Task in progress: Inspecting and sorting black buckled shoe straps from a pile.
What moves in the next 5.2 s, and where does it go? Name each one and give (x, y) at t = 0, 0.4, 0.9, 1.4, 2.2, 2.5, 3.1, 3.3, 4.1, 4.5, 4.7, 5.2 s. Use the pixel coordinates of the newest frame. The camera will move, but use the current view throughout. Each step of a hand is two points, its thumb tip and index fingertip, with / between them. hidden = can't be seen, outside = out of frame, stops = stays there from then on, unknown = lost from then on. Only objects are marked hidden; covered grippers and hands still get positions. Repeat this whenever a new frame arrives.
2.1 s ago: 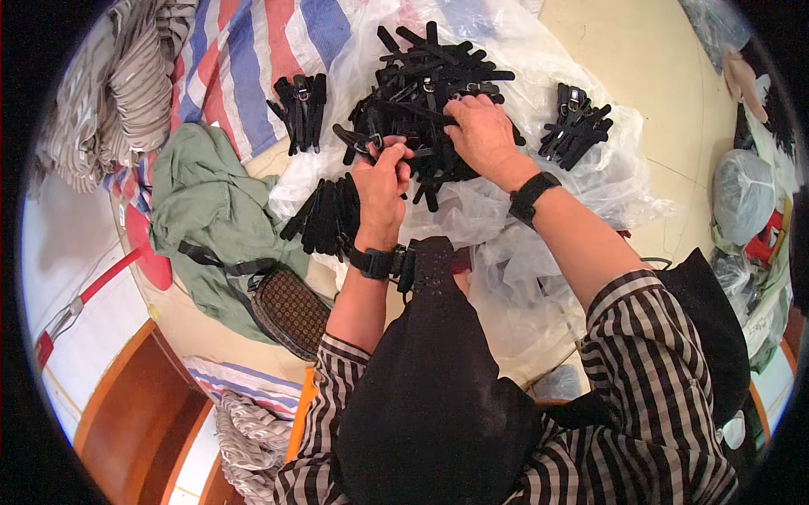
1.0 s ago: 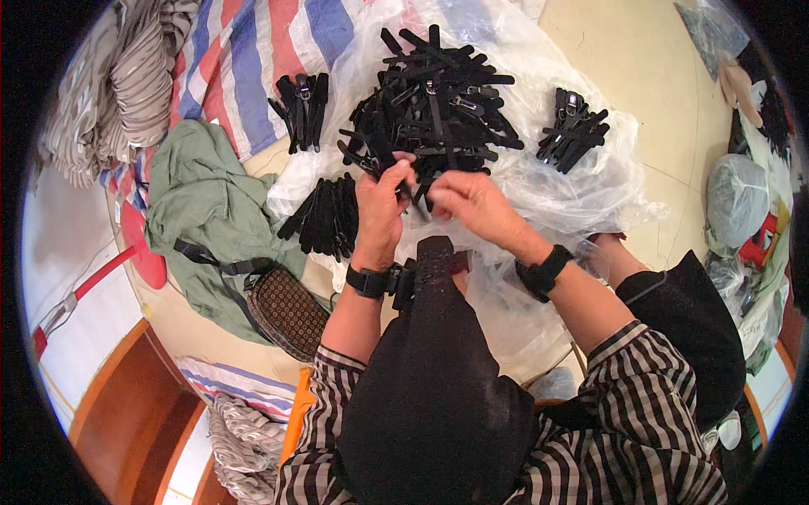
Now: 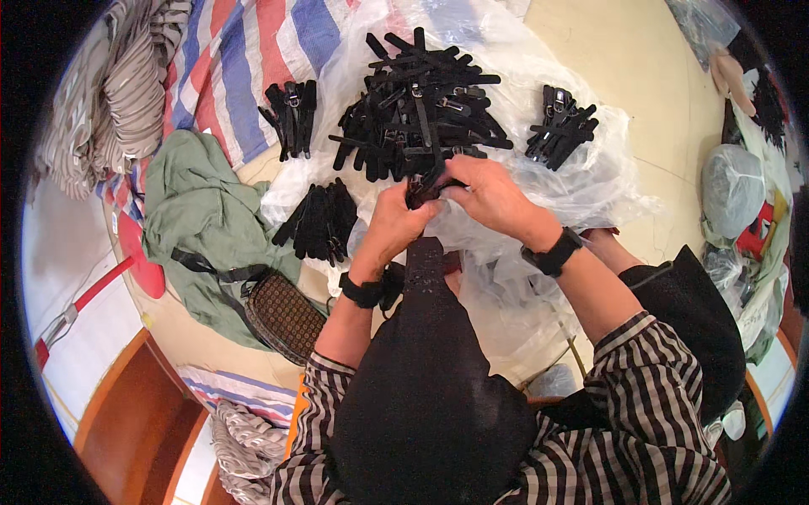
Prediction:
bunch of black buckled straps: (421, 187) (387, 186) (381, 166) (431, 184) (376, 167) (397, 170) (380, 167) (367, 165) (380, 141) (443, 181) (433, 175) (418, 179)
black buckled shoe strap: (442, 150) (442, 150) (459, 150) (459, 190) hidden hidden hidden hidden hidden hidden hidden hidden
black buckled shoe strap: hidden hidden hidden hidden (443, 156) (432, 198) hidden hidden hidden hidden hidden hidden
black buckled shoe strap: hidden hidden hidden (474, 134) (474, 134) (474, 134) (467, 130) (450, 132) (485, 170) (474, 198) (468, 181) (439, 191)
left hand: (438, 201)/(437, 191) (410, 191)/(416, 193) (411, 175)/(417, 173) (436, 193)/(432, 192) (393, 172)/(404, 172) (425, 179)/(426, 187) (399, 171)/(406, 165) (389, 174)/(396, 170) (419, 146)/(422, 138) (449, 196)/(447, 182) (446, 197)/(444, 192) (448, 209)/(442, 201)
right hand: (452, 191)/(450, 183) (474, 138)/(480, 129) (488, 152)/(489, 160) (475, 197)/(476, 194) (445, 167)/(454, 178) (431, 217)/(443, 217) (481, 132)/(490, 125) (457, 139)/(462, 137) (510, 145)/(516, 160) (486, 162)/(501, 173) (477, 157)/(491, 169) (439, 176)/(444, 180)

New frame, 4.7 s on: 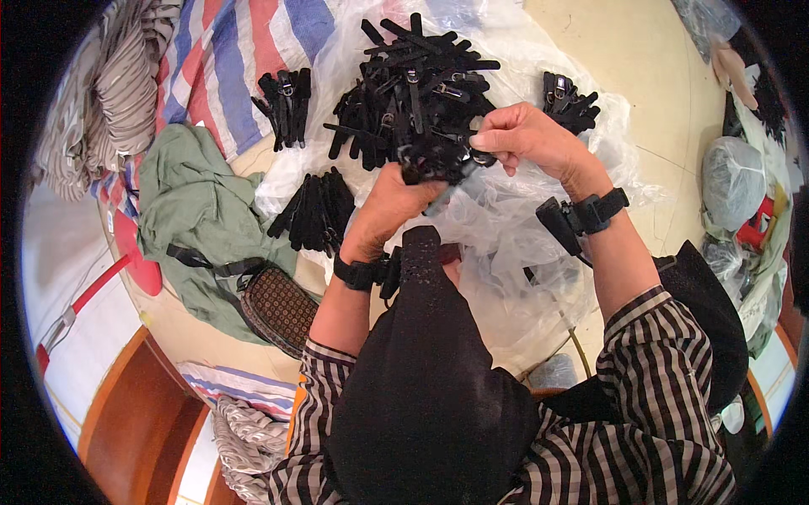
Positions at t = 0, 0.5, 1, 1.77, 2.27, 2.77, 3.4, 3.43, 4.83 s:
bunch of black buckled straps: (431, 162) (415, 166) (382, 155) (375, 150) (435, 171) (413, 163) (369, 162) (367, 161) (384, 166)
black buckled shoe strap: (468, 167) (437, 177) hidden hidden hidden hidden hidden hidden hidden
black buckled shoe strap: hidden hidden (469, 133) (458, 146) (463, 163) (431, 185) hidden hidden hidden
black buckled shoe strap: hidden hidden hidden (455, 90) (455, 90) (455, 90) (455, 90) (456, 92) (422, 178)
left hand: (444, 184)/(442, 179) (447, 196)/(440, 188) (404, 161)/(413, 160) (408, 160)/(408, 156) (448, 196)/(450, 190) (419, 166)/(431, 173) (399, 169)/(403, 164) (396, 167)/(401, 162) (420, 176)/(421, 164)
right hand: (476, 143)/(491, 155) (437, 163)/(442, 166) (497, 131)/(495, 122) (489, 158)/(484, 151) (490, 155)/(478, 150) (446, 190)/(436, 174) (476, 122)/(477, 104) (476, 113)/(480, 94) (456, 135)/(454, 137)

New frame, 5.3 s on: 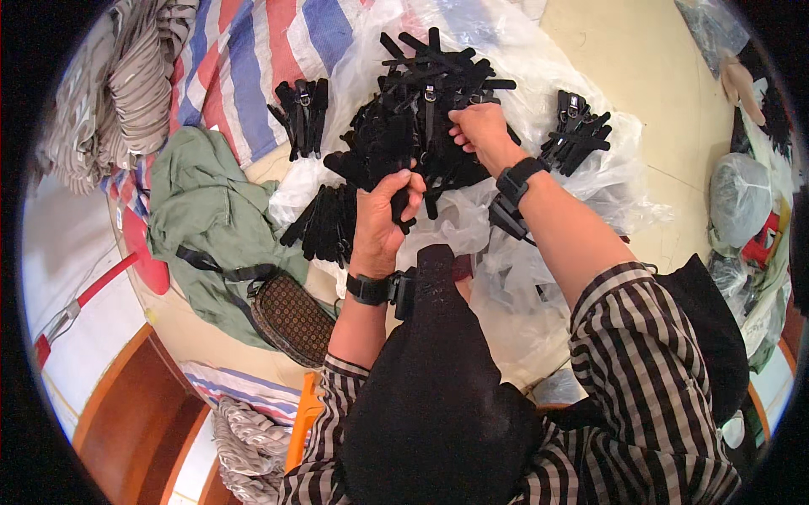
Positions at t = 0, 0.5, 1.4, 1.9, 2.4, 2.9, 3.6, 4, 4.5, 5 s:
bunch of black buckled straps: (379, 157) (400, 168) (385, 164) (381, 167) (396, 177) (389, 176) (390, 176) (387, 171) (395, 172) (401, 188)
black buckled shoe strap: (451, 126) (434, 193) hidden hidden hidden hidden hidden hidden hidden hidden
black buckled shoe strap: (483, 83) (483, 83) (473, 85) (472, 149) (463, 176) hidden hidden hidden hidden hidden
black buckled shoe strap: hidden hidden hidden hidden hidden hidden (480, 126) (516, 132) (458, 192) (416, 190)
left hand: (403, 172)/(409, 166) (425, 181)/(434, 175) (407, 172)/(417, 173) (409, 171)/(414, 176) (427, 192)/(425, 175) (409, 192)/(416, 197) (416, 186)/(420, 187) (413, 182)/(418, 179) (423, 180)/(430, 173) (426, 201)/(428, 210)
right hand: (450, 115)/(451, 127) (440, 207)/(452, 212) (499, 88)/(503, 91) (519, 149)/(513, 140) (491, 166)/(480, 157) (478, 151)/(472, 141) (498, 145)/(507, 140) (541, 148)/(541, 144) (487, 156)/(488, 156) (427, 170)/(429, 169)

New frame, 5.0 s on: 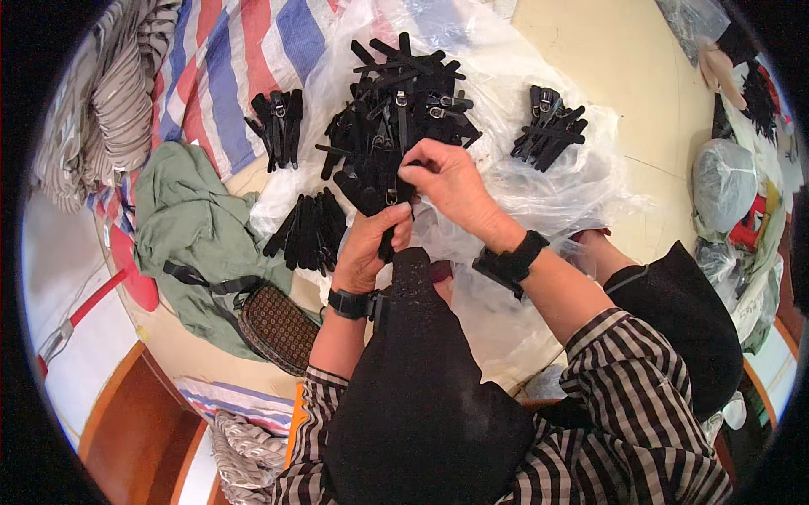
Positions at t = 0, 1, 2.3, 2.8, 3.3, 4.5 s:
bunch of black buckled straps: (378, 192) (352, 183) (372, 181) (350, 179) stops
black buckled shoe strap: hidden (473, 134) (396, 178) hidden hidden hidden
black buckled shoe strap: hidden hidden hidden (441, 175) (443, 163) (415, 185)
left hand: (403, 204)/(406, 213) (383, 184)/(390, 186) (407, 201)/(408, 195) (382, 187)/(386, 181) (382, 191)/(378, 206) (379, 181)/(391, 172)
right hand: (403, 173)/(405, 171) (481, 166)/(481, 174) (398, 160)/(412, 157) (463, 168)/(464, 175) (462, 147)/(465, 152) (442, 172)/(440, 178)

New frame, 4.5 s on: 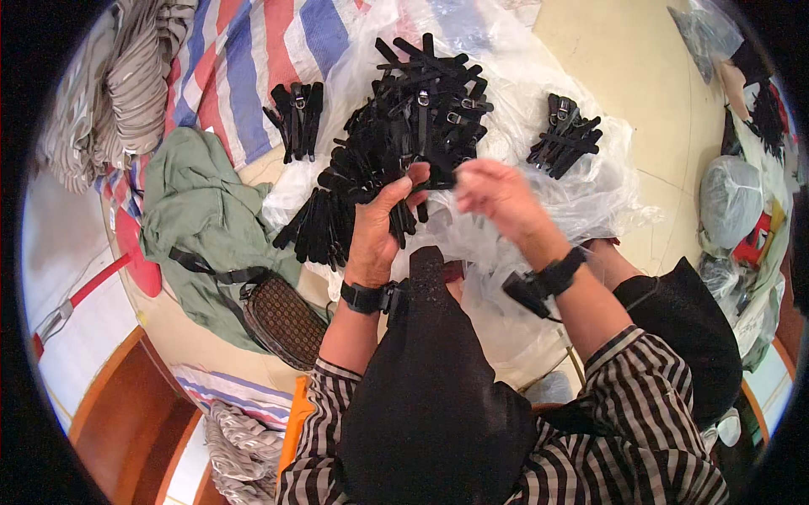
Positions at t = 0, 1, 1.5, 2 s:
bunch of black buckled straps: (375, 170) (349, 169) (374, 166) (380, 161)
black buckled shoe strap: hidden (437, 119) (445, 153) (437, 161)
left hand: (403, 176)/(414, 167) (379, 178)/(385, 176) (405, 173)/(408, 168) (401, 177)/(407, 165)
right hand: (465, 171)/(463, 177) (434, 134)/(443, 139) (447, 177)/(448, 179) (439, 186)/(434, 188)

